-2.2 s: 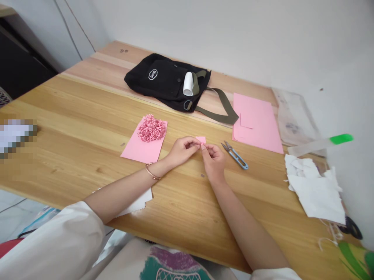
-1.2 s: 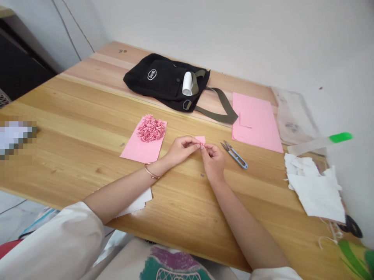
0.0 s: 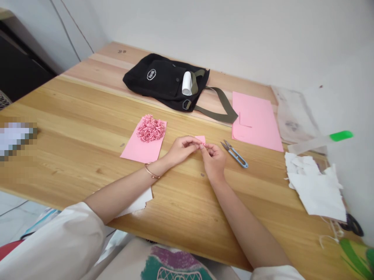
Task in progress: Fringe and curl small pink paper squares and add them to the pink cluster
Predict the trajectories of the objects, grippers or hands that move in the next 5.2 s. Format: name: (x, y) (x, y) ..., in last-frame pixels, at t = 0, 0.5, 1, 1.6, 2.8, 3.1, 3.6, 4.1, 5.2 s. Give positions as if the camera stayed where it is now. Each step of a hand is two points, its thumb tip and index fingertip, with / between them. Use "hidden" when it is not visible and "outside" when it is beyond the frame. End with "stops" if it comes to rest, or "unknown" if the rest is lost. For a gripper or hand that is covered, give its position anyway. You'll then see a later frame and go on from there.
left hand: (200, 147)/(202, 145) (200, 146)/(202, 146) (200, 146)/(201, 145) (199, 147)/(201, 145) (198, 148)/(200, 148) (198, 149)/(200, 149) (198, 150)/(201, 152) (199, 152)/(201, 154) (197, 154)/(201, 155)
right hand: (201, 145)/(202, 147) (201, 145)/(202, 148) (201, 146)/(203, 149) (200, 147)/(202, 150) (197, 148)/(199, 150) (196, 149)/(200, 151) stops

